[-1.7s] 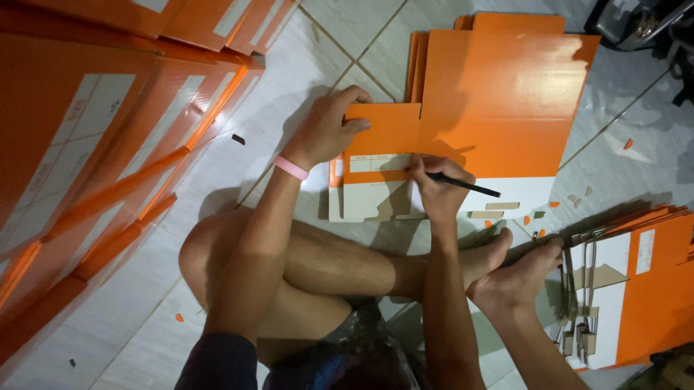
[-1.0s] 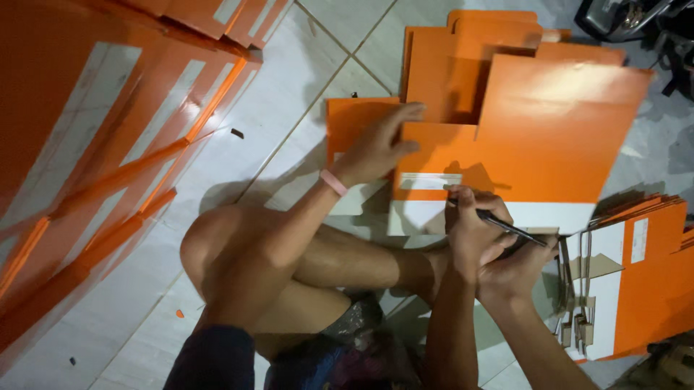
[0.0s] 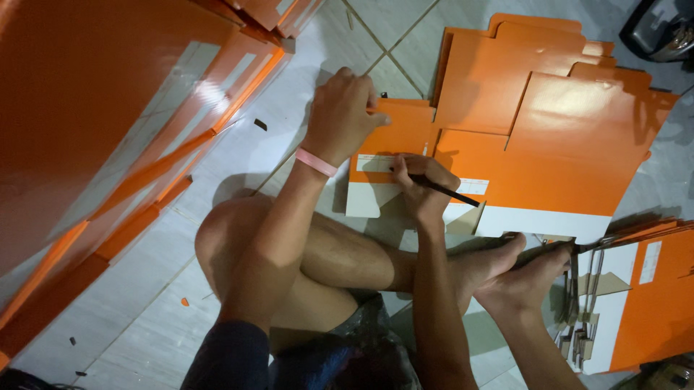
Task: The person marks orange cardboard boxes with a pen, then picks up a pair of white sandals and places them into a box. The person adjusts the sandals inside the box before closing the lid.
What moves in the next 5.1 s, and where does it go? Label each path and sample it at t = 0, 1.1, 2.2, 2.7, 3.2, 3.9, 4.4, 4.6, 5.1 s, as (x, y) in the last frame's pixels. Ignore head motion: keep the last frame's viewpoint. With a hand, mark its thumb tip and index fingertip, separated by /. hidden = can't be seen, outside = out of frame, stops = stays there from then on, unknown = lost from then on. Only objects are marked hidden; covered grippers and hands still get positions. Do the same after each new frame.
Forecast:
black pen: (439, 188) (480, 189) (482, 184) (489, 186) (494, 182) (495, 179) (516, 188) (524, 191) (533, 193)
flat orange cardboard box: (483, 114) (529, 116) (525, 114) (531, 117) (534, 114) (538, 111) (554, 116) (560, 120) (575, 127)
left hand: (388, 121)/(369, 102) (426, 118)/(422, 93) (422, 114)/(418, 92) (427, 117)/(424, 95) (427, 115)/(424, 93) (429, 111)/(425, 89) (437, 113)/(433, 94) (443, 114)/(440, 96) (449, 115)/(452, 99)
right hand: (399, 158)/(402, 167) (439, 158)/(445, 166) (441, 154)/(444, 159) (449, 155)/(451, 165) (449, 152)/(452, 162) (452, 150)/(456, 161) (475, 156)/(477, 170) (484, 159)/(484, 173) (491, 164)/(495, 183)

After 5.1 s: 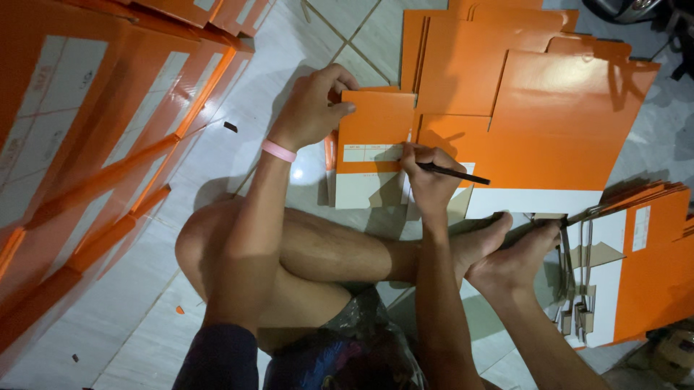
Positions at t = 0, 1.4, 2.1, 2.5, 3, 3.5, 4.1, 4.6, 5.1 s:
black pen: (448, 171) (417, 233) (423, 234) (426, 234) (414, 227) (373, 189) (369, 189) (372, 186) (378, 185)
flat orange cardboard box: (461, 105) (482, 142) (477, 127) (486, 128) (481, 123) stops
left hand: (354, 105)/(353, 90) (357, 162)/(351, 102) (351, 145)/(357, 95) (356, 154)/(360, 96) (349, 128)/(351, 75) (305, 125)/(282, 102) (304, 125)/(283, 108) stops
right hand: (407, 148)/(414, 165) (373, 198)/(377, 205) (379, 202)/(387, 221) (385, 204)/(390, 221) (372, 194)/(375, 199) (327, 164)/(334, 168) (323, 164)/(330, 169) (326, 164)/(334, 170) (331, 161)/(339, 171)

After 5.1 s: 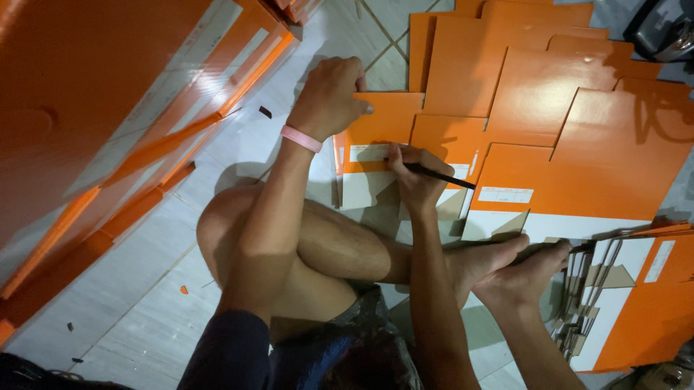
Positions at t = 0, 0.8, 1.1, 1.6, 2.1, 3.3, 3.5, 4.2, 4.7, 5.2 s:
black pen: (434, 174) (434, 173) (435, 173) (433, 173) (452, 178) (468, 183) (499, 222) (443, 198) (423, 182) (422, 182)
flat orange cardboard box: (458, 101) (458, 101) (458, 101) (458, 101) (458, 101) (457, 105) (482, 114) (492, 103) stops
left hand: (370, 109)/(355, 91) (370, 110)/(354, 92) (368, 110)/(353, 91) (370, 110)/(354, 92) (367, 109)/(353, 91) (369, 115)/(358, 99) (406, 133)/(396, 125) (368, 126)/(354, 89) (370, 124)/(356, 106) (369, 123)/(355, 105)
right hand: (392, 147)/(397, 157) (394, 145)/(397, 153) (394, 146)/(397, 152) (394, 146)/(399, 154) (407, 147)/(411, 158) (425, 153)/(429, 165) (465, 184)/(463, 201) (403, 175)/(407, 176) (382, 160)/(387, 162) (382, 162)/(388, 166)

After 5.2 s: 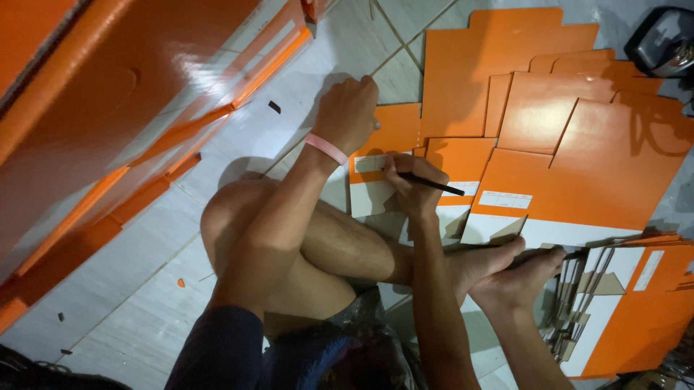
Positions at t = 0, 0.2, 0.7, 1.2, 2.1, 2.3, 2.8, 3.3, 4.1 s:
black pen: (426, 182) (430, 182) (428, 180) (429, 179) (433, 178) (435, 178) (432, 178) (450, 184) (450, 181)
right hand: (388, 160)/(393, 165) (389, 160)/(395, 164) (392, 158)/(397, 158) (391, 158)/(396, 164) (539, 230)/(503, 189) (568, 253)/(521, 219) (568, 249)/(521, 215) (410, 156)/(413, 159) (413, 155)/(419, 164)

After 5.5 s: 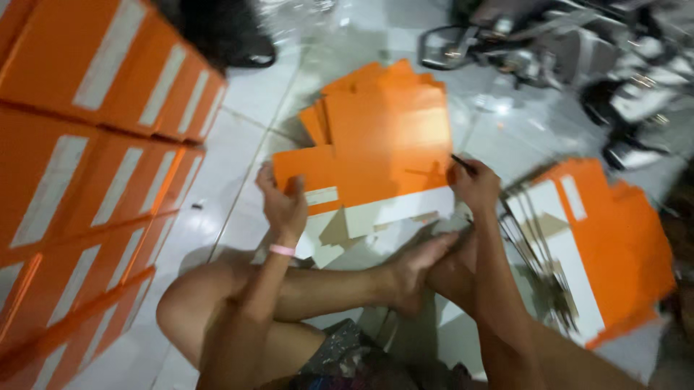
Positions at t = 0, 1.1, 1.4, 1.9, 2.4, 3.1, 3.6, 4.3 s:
black pen: (464, 165) outside (677, 306) (589, 355) (612, 385) stops
flat orange cardboard box: (374, 163) (668, 198) (572, 242) (572, 242) hidden hidden hidden hidden
stack of flat orange boxes: (591, 249) (591, 249) (591, 249) (591, 249) (616, 268) (650, 304) (631, 255) (613, 275)
left hand: (300, 177)/(273, 164) (569, 202)/(572, 152) (461, 221)/(452, 208) (496, 191)/(488, 174) (568, 222)/(565, 191) (570, 238)/(573, 201) (539, 221)/(545, 160) (526, 212)/(531, 166)
right hand: (457, 164)/(463, 162) outside (650, 312)/(657, 308) (630, 364)/(623, 373) (627, 316)/(605, 308) (598, 344)/(638, 349) (586, 298)/(594, 287) (564, 304)/(577, 300)

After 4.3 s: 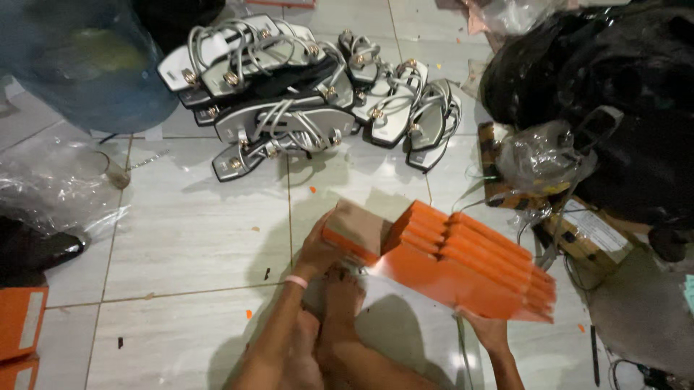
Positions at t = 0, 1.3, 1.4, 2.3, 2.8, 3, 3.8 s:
stack of flat orange boxes: (445, 263) (186, 306) (185, 298) (212, 296) (244, 262) (273, 259) (334, 236)
left hand: (352, 251)/(338, 211) (147, 361)/(127, 363) (140, 351)/(121, 353) (162, 349)/(113, 336) (191, 290)/(170, 277) (214, 266)/(198, 258) (260, 244)/(250, 225)
right hand: (458, 306)/(467, 294) (267, 239)/(280, 207) (282, 210)/(296, 184) (314, 256)/(312, 234) (331, 257)/(339, 237) (347, 243)/(364, 241) (432, 247)/(421, 246)

